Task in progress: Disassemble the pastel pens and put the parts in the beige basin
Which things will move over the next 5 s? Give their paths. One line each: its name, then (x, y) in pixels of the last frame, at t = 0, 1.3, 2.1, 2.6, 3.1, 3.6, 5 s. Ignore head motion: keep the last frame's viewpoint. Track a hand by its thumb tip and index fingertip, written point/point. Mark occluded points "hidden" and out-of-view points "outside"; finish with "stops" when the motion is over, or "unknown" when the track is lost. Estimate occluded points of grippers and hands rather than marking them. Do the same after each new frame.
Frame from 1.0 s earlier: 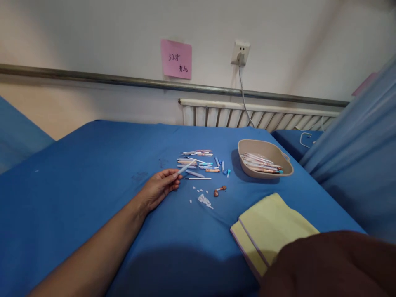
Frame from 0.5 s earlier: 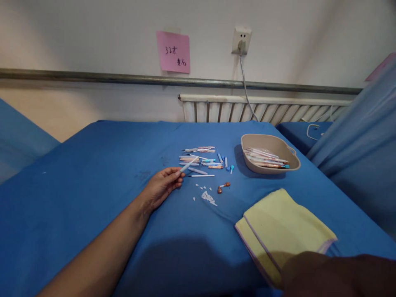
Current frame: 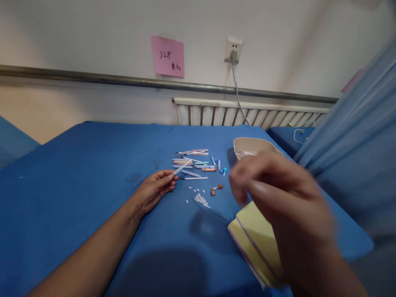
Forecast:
light blue pen barrel with refill: (181, 168) (183, 174) (181, 180) (181, 182) (183, 182) (180, 184) (185, 186)
orange patterned pen tube: (209, 170) (204, 168) (201, 175) (197, 180) (196, 180) (197, 181) (196, 184)
left hand: (175, 178)/(175, 174) (178, 180)/(179, 178) (179, 182)/(179, 181) (180, 182)/(180, 184) (180, 182)/(181, 185) (184, 187)/(183, 183) (184, 184)/(186, 187)
right hand: (240, 191)/(229, 184) (209, 170)/(206, 171) (206, 175)/(201, 176) (203, 179)/(197, 180) (199, 181)/(193, 181) (198, 182)/(194, 182) (195, 187)/(192, 186)

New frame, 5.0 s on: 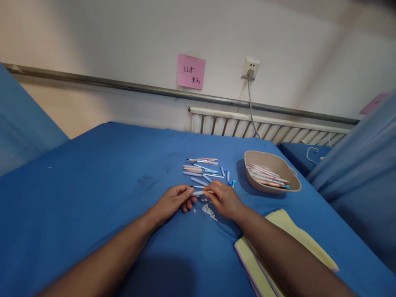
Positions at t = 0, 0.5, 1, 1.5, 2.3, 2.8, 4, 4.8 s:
light blue pen barrel with refill: (197, 193) (196, 184) (194, 184) (196, 186) (196, 191) (195, 191) (198, 191) (199, 197)
orange patterned pen tube: (208, 192) (208, 177) (207, 178) (208, 182) (210, 189) (209, 189) (212, 188) (208, 192)
brown pen topper with white stem: hidden (227, 199) (227, 196) (227, 193) (222, 188) (221, 187) (222, 186) (217, 189)
left hand: (196, 192)/(197, 194) (192, 189)/(194, 186) (192, 190)/(193, 186) (193, 191)/(194, 188) (196, 193)/(196, 192) (196, 193)/(196, 192) (196, 194)/(197, 193) (200, 202)/(201, 199)
right hand: (206, 195)/(203, 194) (226, 196)/(225, 196) (220, 207)/(218, 202) (227, 194)/(227, 195) (227, 190)/(223, 191) (224, 185)/(223, 185) (222, 185)/(225, 185) (220, 187)/(217, 185)

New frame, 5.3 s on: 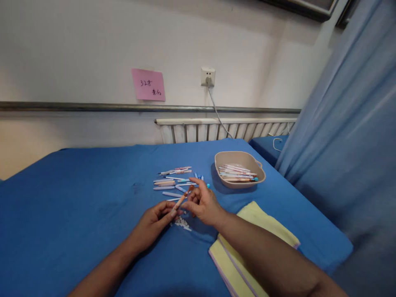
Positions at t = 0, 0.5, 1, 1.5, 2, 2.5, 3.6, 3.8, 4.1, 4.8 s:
light blue pen barrel with refill: (175, 208) (227, 159) hidden hidden hidden hidden hidden hidden hidden hidden
orange patterned pen tube: (181, 200) (236, 155) hidden hidden hidden hidden hidden hidden hidden hidden
brown pen topper with white stem: (189, 191) (246, 152) hidden hidden hidden hidden hidden hidden hidden hidden
periwinkle pen barrel: (171, 195) (171, 195) (171, 195) (171, 195) (171, 195) (171, 195) (171, 195) (172, 204) (166, 205) (152, 199)
white pen refill: (173, 200) (173, 200) (173, 200) (173, 200) (173, 200) (173, 200) (173, 200) (175, 212) (180, 210) (170, 210)
left hand: (179, 212)/(182, 209) (229, 162)/(227, 160) (233, 166)/(232, 167) (234, 167)/(233, 168) (226, 161)/(230, 160) (150, 205)/(152, 202) (166, 204)/(173, 200) (166, 206)/(172, 200) (164, 207)/(164, 207) (157, 200)/(153, 199)
right hand: (183, 204)/(190, 180) (168, 253)/(165, 240) (171, 236)/(170, 232) (173, 234)/(171, 230) (188, 210)/(187, 211) (202, 184)/(200, 188) (186, 208)/(182, 206) (191, 211)/(188, 207) (195, 215)/(193, 211) (186, 212)/(185, 215)

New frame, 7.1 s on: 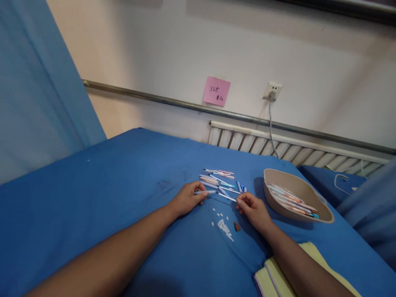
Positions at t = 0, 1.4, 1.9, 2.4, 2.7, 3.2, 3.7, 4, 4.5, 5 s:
periwinkle pen barrel: (205, 192) (200, 183) (196, 175) (196, 175) (194, 171) (193, 170) (192, 169) (193, 169) stops
white pen refill: (228, 197) (231, 191) (228, 189) stops
white pen refill: hidden hidden hidden hidden (220, 173) (220, 175) (220, 173) (211, 186) (212, 190) (218, 177)
left hand: (209, 193)/(206, 196) (206, 185)/(204, 185) (199, 177)/(197, 178) (200, 177)/(197, 177) (197, 173)/(194, 175) (196, 173)/(194, 174) (195, 171)/(195, 173) (195, 171)/(195, 174) (197, 173)/(196, 174) (198, 174)/(196, 174)
right hand: (236, 199)/(237, 204) (241, 189)/(241, 193) (229, 172)/(228, 173) (231, 172)/(230, 173) (228, 173)/(227, 175) (228, 174)/(227, 177) (229, 172)/(228, 175) (222, 187)/(221, 187) (221, 193)/(221, 193) (224, 180)/(225, 184)

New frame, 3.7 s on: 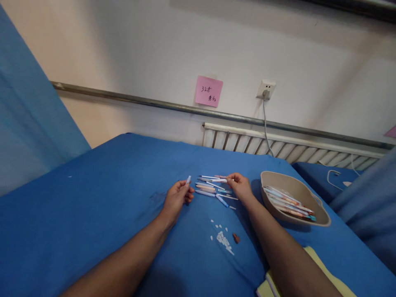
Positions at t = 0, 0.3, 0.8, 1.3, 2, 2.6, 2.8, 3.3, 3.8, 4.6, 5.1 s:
periwinkle pen barrel: (187, 181) (188, 181) (189, 182) (191, 184) (205, 202) stops
white pen refill: (217, 180) (209, 196) (210, 199) (216, 185) (221, 183) (222, 179) (224, 176) (233, 185) (227, 198) (229, 199) (224, 208)
pale gray pen barrel: hidden hidden hidden hidden hidden hidden hidden (208, 183) (202, 202) (204, 199) (207, 205)
left hand: (191, 183)/(191, 184) (191, 183)/(191, 184) (193, 185)/(192, 185) (195, 186)/(192, 185) (207, 206)/(212, 203) (202, 179)/(204, 176) (204, 179)/(206, 180) (208, 187)/(210, 183) (203, 206)/(202, 199) (200, 203)/(201, 197) (205, 208)/(204, 203)
right hand: (227, 179)/(226, 182) (220, 195)/(219, 196) (220, 202)/(219, 202) (222, 188)/(223, 192) (229, 185)/(230, 187) (231, 182)/(231, 185) (231, 179)/(232, 183) (242, 191)/(240, 196) (237, 205)/(237, 211) (238, 204)/(239, 211) (234, 206)/(233, 213)

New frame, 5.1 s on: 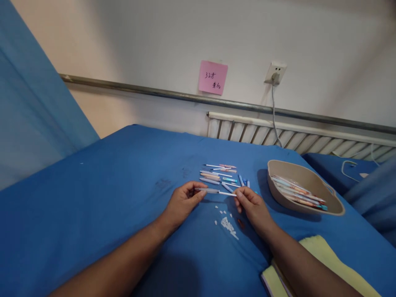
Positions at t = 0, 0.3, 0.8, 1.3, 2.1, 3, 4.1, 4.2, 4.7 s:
white pen refill: (227, 194) (227, 202) (227, 205) (226, 204) (216, 177) (206, 169) (216, 178) (220, 182) (226, 188)
pale gray pen barrel: (209, 191) (217, 200) (217, 202) (216, 206) (207, 189) (200, 183) (205, 187) (208, 190) (212, 193)
pink patterned pen tube: (228, 171) (228, 171) (228, 171) (228, 171) (228, 171) (228, 171) (237, 177) (239, 183) (241, 187)
left hand: (207, 192)/(206, 188) (214, 202)/(213, 197) (218, 207)/(215, 203) (215, 212)/(218, 211) (209, 191)/(211, 195) (202, 185)/(206, 189) (206, 192)/(205, 192) (209, 195)/(208, 193) (211, 197)/(212, 195)
right hand: (237, 192)/(236, 199) (231, 197)/(227, 199) (229, 199)/(223, 197) (236, 199)/(227, 189) (250, 179)/(248, 180) (246, 177)/(242, 175) (246, 178)/(240, 184) (249, 182)/(241, 187) (249, 186)/(244, 190)

